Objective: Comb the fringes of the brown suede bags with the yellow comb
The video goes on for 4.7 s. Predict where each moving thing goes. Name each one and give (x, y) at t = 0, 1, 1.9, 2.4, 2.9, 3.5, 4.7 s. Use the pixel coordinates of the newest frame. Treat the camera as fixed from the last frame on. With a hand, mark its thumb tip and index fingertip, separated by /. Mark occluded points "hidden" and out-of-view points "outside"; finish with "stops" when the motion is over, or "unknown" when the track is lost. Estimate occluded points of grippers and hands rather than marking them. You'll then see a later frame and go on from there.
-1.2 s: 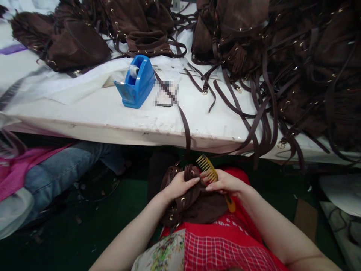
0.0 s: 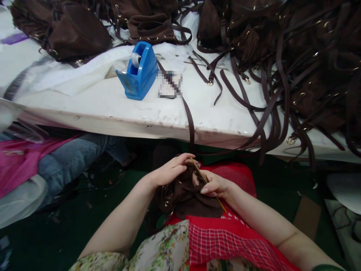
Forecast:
yellow comb: (203, 177) (209, 168) (209, 177) (199, 177) (218, 160) (202, 177) (210, 169)
brown suede fringed bag: (187, 195) (192, 196) (194, 195) stops
left hand: (188, 168)/(198, 160) (204, 186)/(208, 187) (200, 186)/(205, 184) (210, 186)/(213, 188) (206, 187)/(211, 190) (214, 191)/(219, 193) (212, 192)/(214, 199)
right hand: (203, 192)/(198, 184) (204, 174)/(200, 169) (219, 182)/(216, 182) (206, 183)/(202, 181) (223, 168)/(221, 174) (208, 181)/(207, 181) (217, 171)/(215, 170)

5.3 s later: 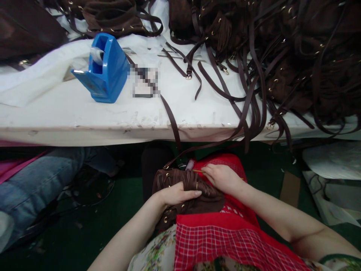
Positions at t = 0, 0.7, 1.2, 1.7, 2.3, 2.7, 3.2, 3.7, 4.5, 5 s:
yellow comb: (197, 171) (200, 176) (197, 177) (194, 178) (197, 171) (213, 164) (198, 179) (214, 156) (201, 166) (202, 168)
left hand: (202, 194)/(208, 191) (201, 191)/(207, 187) (200, 191)/(206, 188) (200, 192)/(207, 189) (201, 196)/(209, 196) (197, 190)/(203, 186) (200, 193)/(203, 189) (199, 205)/(213, 197) (195, 205)/(206, 203) (169, 221)/(187, 219)
right hand: (205, 174)/(203, 173) (210, 181)/(206, 181) (206, 180)/(203, 180) (205, 183)/(200, 181) (205, 174)/(203, 171) (220, 169)/(215, 169) (207, 182)/(202, 179) (217, 163)/(216, 165) (209, 172)/(204, 168) (199, 180)/(195, 172)

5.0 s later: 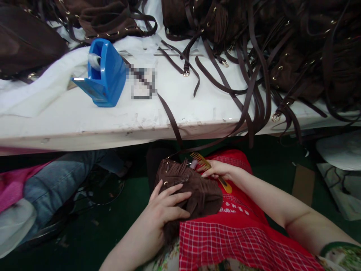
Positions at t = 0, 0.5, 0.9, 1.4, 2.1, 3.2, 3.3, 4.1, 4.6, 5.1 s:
yellow comb: (205, 165) (193, 172) (207, 182) (204, 174) (200, 164) (203, 155) (197, 171) (200, 163) (202, 176) (206, 161)
brown suede fringed bag: (187, 193) (177, 205) (183, 203) (180, 197) (181, 198) (178, 199) (178, 198) (176, 193) stops
left hand: (174, 218)/(191, 216) (150, 204)/(159, 199) (194, 203)/(203, 197) (193, 182)/(185, 181) (198, 169)/(199, 168) (201, 183)/(206, 186) (200, 184)/(205, 183) (211, 178)/(209, 193) (211, 178)/(214, 185) (212, 182)/(207, 191)
right hand: (203, 178)/(198, 169) (197, 188)/(192, 182) (216, 200)/(201, 187) unknown

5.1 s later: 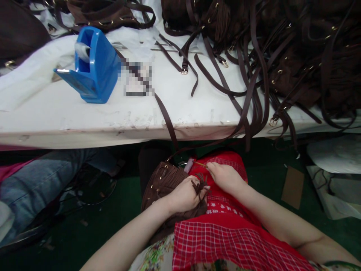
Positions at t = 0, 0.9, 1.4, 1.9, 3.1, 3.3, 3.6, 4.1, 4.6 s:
yellow comb: (201, 164) (173, 179) (177, 159) (176, 161) (188, 171) (188, 168) (192, 163) (193, 165) (208, 158)
brown suede fringed bag: (171, 199) (166, 198) (173, 204) (169, 209) (180, 201) (181, 199) (182, 199) (183, 201) (184, 204)
left hand: (207, 187)/(201, 196) (211, 209)/(208, 206) (155, 174)/(162, 171) (176, 187)/(179, 176) (199, 182)/(205, 177) (200, 181)/(208, 172) (200, 179)/(203, 180) (202, 183)/(202, 183) (200, 193)/(199, 198)
right hand: (211, 171)/(209, 171) (186, 186)/(179, 183) (179, 175)/(175, 173) (182, 170)/(179, 171) (196, 175)/(195, 175) (197, 173)/(195, 171) (199, 167)/(199, 168) (199, 168)/(200, 169) (211, 163)/(211, 165)

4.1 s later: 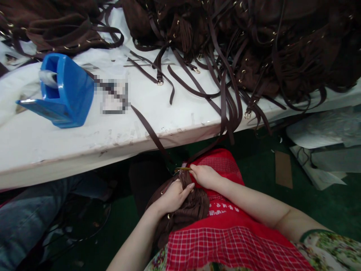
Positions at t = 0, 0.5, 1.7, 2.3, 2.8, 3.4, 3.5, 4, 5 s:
yellow comb: (186, 169) (199, 159) (199, 157) (189, 179) (195, 160) (198, 160) (195, 164) (187, 179) (198, 168)
left hand: (195, 186)/(196, 185) (195, 195)/(196, 200) (195, 188)/(195, 194) (188, 184)/(192, 182) (189, 185)/(193, 190) (189, 177)/(191, 188) (191, 179)/(192, 189) (195, 188)/(198, 188) unknown
right hand: (192, 171)/(193, 172) (203, 164)/(203, 165) (205, 162)/(205, 163) (195, 182)/(193, 181) (202, 164)/(203, 165) (204, 166)/(200, 168) (202, 170)/(198, 172) (198, 179)/(195, 178) (203, 172)/(200, 173)

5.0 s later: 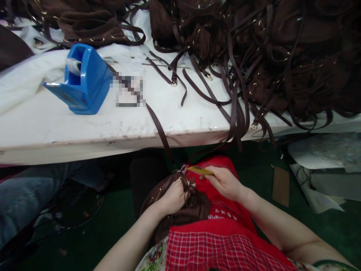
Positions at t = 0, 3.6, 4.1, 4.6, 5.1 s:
yellow comb: (201, 171) hidden (278, 142) (278, 142) (207, 140)
brown suede fringed bag: (165, 26) (165, 26) (173, 46) (169, 109) (161, 176)

